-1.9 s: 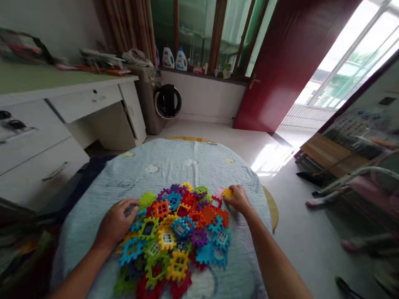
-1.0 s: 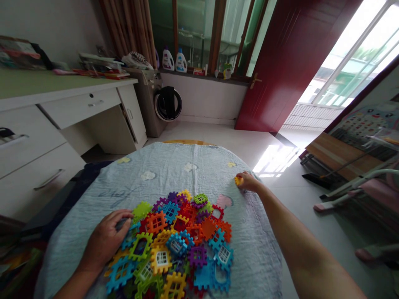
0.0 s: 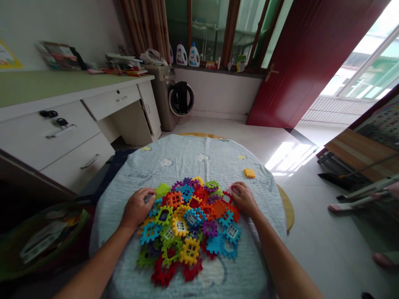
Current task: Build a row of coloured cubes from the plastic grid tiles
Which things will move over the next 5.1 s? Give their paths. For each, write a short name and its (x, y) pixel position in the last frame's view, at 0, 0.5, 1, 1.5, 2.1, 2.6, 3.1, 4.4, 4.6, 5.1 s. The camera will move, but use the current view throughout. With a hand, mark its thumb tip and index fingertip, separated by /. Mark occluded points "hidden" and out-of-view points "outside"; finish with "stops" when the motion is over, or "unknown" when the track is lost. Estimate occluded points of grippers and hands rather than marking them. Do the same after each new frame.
orange plastic tile: (219, 208) (219, 208) (219, 208) (217, 209) (230, 202) (230, 204) (230, 204) (230, 204) (225, 195) (224, 198)
right hand: (233, 193)/(230, 189) (236, 193)/(231, 191) (235, 191)/(232, 190) (221, 211)/(221, 204) (232, 202)/(230, 196) (212, 218)/(206, 205) (207, 220)/(204, 211) (210, 217)/(208, 206) (227, 202)/(225, 190) (223, 205)/(225, 197)

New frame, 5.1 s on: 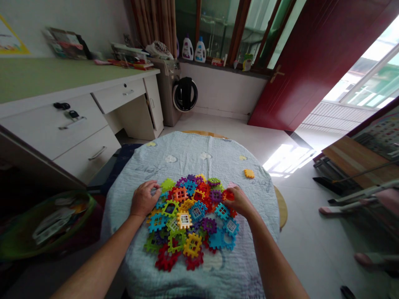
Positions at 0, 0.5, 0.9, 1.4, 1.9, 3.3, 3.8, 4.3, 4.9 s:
orange plastic tile: (229, 196) (241, 193) (244, 194) (243, 194) (243, 194) (242, 193) (244, 197) (244, 198) (256, 193)
right hand: (223, 201)/(225, 194) (240, 197)/(240, 189) (241, 197)/(243, 189) (239, 197)/(243, 186) (240, 197)/(242, 191) (240, 195)/(239, 196) (243, 196)/(247, 188) (241, 202)/(241, 199) (254, 196)/(256, 188)

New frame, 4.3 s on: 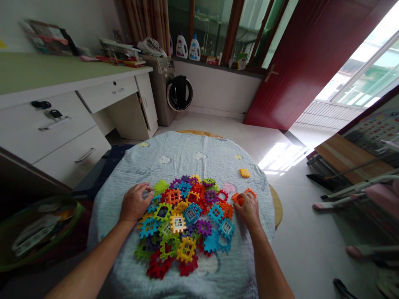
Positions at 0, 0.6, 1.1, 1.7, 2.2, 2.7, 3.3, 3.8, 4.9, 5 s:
orange plastic tile: (239, 198) (251, 192) (250, 194) (234, 173) (230, 170) stops
right hand: (236, 202)/(236, 199) (249, 195)/(251, 187) (249, 197)/(251, 190) (234, 180)/(233, 171) (233, 174)/(230, 162) (232, 176)/(228, 168) (231, 176)/(228, 169) (246, 178)/(242, 168) (243, 174)/(240, 163) (238, 174)/(236, 164)

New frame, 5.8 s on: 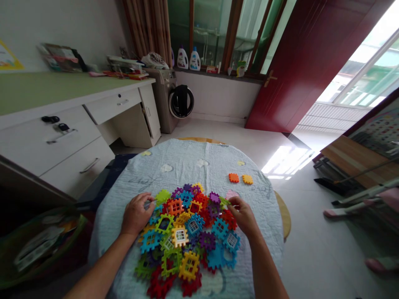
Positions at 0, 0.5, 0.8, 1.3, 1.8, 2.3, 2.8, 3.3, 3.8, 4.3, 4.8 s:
green grid tile: (224, 202) (238, 204) (237, 203) (239, 203) (239, 203) (239, 203) (238, 201) (237, 201) (238, 200) (238, 198) (221, 175)
right hand: (228, 205)/(228, 205) (246, 205)/(243, 202) (243, 204)/(242, 203) (220, 208)/(218, 203) (219, 213)/(216, 206) (214, 214)/(214, 203) (233, 202)/(239, 201) (237, 205)/(239, 200) (237, 203)/(240, 198) (237, 202)/(240, 198) (222, 181)/(220, 171)

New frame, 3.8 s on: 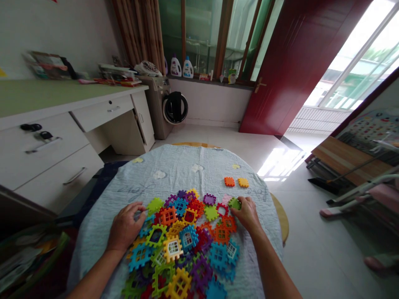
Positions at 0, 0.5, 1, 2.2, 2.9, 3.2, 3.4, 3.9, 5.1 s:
green grid tile: (234, 204) (234, 203) (217, 179) stops
left hand: (144, 212)/(144, 211) (144, 212)/(144, 211) (143, 213)/(144, 211) (144, 211)/(144, 211) (147, 212)/(148, 211) (147, 213)/(147, 214) (146, 213)/(145, 215) (145, 213)/(146, 206) (148, 214)/(151, 205)
right hand: (234, 208)/(237, 202) (234, 207)/(237, 202) (218, 186)/(216, 176) (236, 205)/(235, 200) stops

